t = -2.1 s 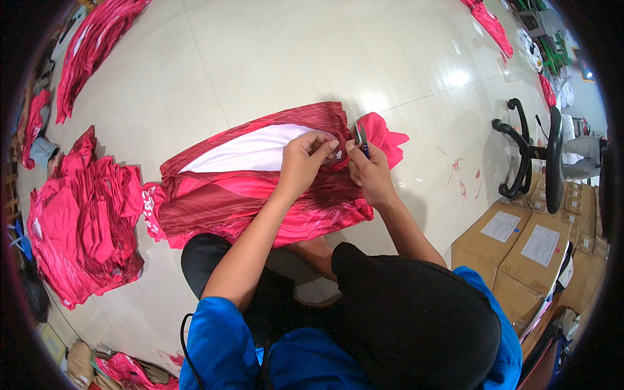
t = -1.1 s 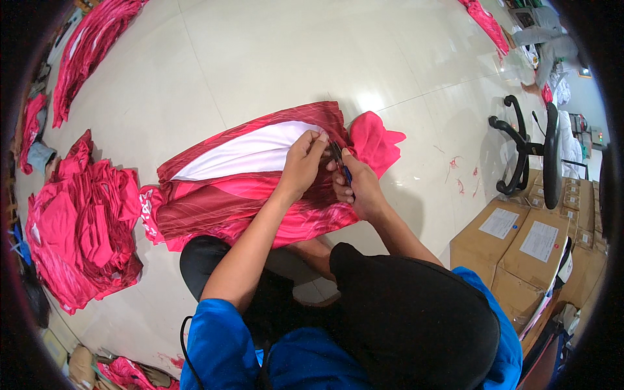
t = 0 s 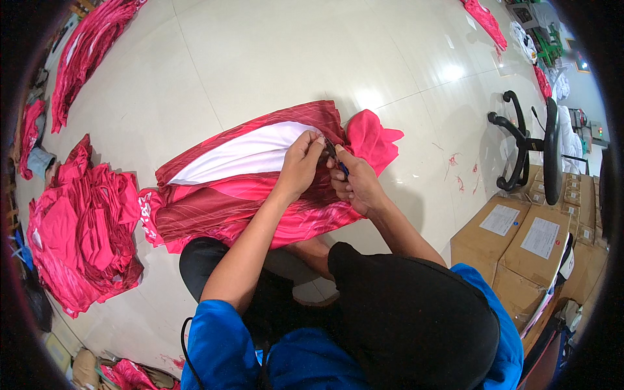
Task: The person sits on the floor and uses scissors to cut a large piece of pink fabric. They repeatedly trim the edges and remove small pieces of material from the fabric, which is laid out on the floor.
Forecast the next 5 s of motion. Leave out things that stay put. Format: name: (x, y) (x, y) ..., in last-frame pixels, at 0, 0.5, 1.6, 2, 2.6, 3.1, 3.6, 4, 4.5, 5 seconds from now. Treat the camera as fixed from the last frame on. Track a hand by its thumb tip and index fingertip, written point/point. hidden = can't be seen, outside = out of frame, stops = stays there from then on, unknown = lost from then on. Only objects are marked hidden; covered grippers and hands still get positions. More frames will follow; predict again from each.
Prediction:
blue-handled thread snips: (336, 158) (369, 135) (330, 156) (325, 159) (323, 160) (324, 158) (323, 158) (325, 159) (342, 151) (344, 138)
left hand: (323, 139)/(326, 146) (317, 136)/(324, 140) (298, 126)/(299, 128) (302, 130)/(307, 134) (299, 132)/(303, 137) (299, 130)/(305, 137) (300, 131)/(305, 137) (300, 130)/(303, 136) (304, 134)/(306, 138) (308, 134)/(315, 141)
right hand: (340, 147)/(332, 166) (356, 138)/(351, 147) (337, 143)/(319, 162) (331, 144)/(316, 163) (331, 149)/(316, 165) (332, 147)/(318, 164) (331, 148)/(319, 166) (333, 147)/(319, 165) (324, 153)/(326, 146) (326, 143)/(327, 141)

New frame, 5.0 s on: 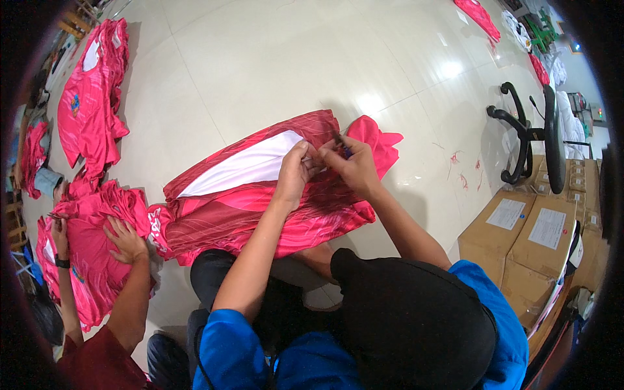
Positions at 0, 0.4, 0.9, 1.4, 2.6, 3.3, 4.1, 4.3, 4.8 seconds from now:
blue-handled thread snips: (342, 145) (474, 133) (347, 157) (347, 141) (368, 134) (345, 147) (390, 146) (368, 175) (371, 186)
pink and maroon jersey with white inside: (261, 183) (266, 182) (262, 182) (262, 182) (260, 183) (242, 198) (254, 201) (258, 201) (267, 190)
left hand: (306, 144)/(314, 150) (330, 156)/(318, 143) (319, 157)/(306, 142) (317, 155)/(306, 142) (314, 156)/(307, 145) (321, 151)/(318, 141) (174, 240)/(171, 232) (183, 255)/(181, 245) (224, 197)/(213, 179)
right hand: (325, 152)/(326, 150) (463, 128)/(467, 128) (332, 155)/(332, 147) (330, 146)/(330, 145) (361, 138)/(358, 145) (332, 157)/(334, 141) (380, 149)/(381, 145) (372, 173)/(368, 167) (373, 185)/(370, 181)

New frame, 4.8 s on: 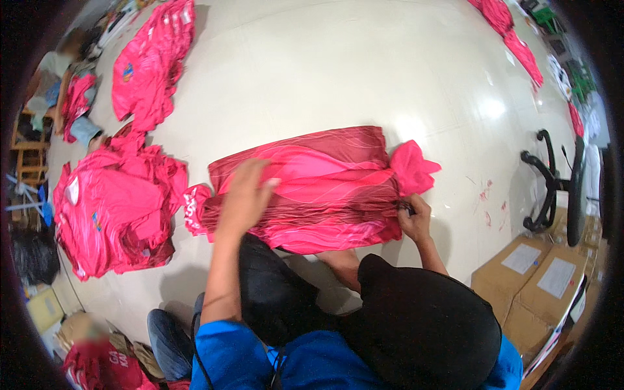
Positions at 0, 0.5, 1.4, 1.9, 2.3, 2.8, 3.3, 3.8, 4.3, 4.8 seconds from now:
blue-handled thread snips: (406, 207) (338, 146) (227, 167) (224, 170) (226, 163) (226, 157) (215, 157) (215, 156) (216, 156) (226, 183)
pink and maroon jersey with white inside: (310, 189) (299, 189) (283, 197) (277, 198) (277, 201) (278, 202) (279, 199) (282, 195) (286, 192) (287, 185)
left hand: (274, 184)/(267, 165) (220, 174)/(206, 172) (222, 187)/(207, 183) (216, 179)/(217, 181) (216, 179)/(219, 178) (207, 185)/(210, 184) (213, 185)/(215, 182) (213, 180)/(212, 178) (210, 182)/(215, 184) (205, 178)/(210, 182)
right hand: (407, 206)/(406, 202) (324, 144)/(327, 142) (221, 182)/(228, 181) (221, 181)/(227, 182) (221, 184)/(222, 181) (221, 174)/(225, 175) (211, 170)/(218, 174) (211, 166)/(216, 171) (213, 167)/(217, 172) (222, 170)/(222, 192)

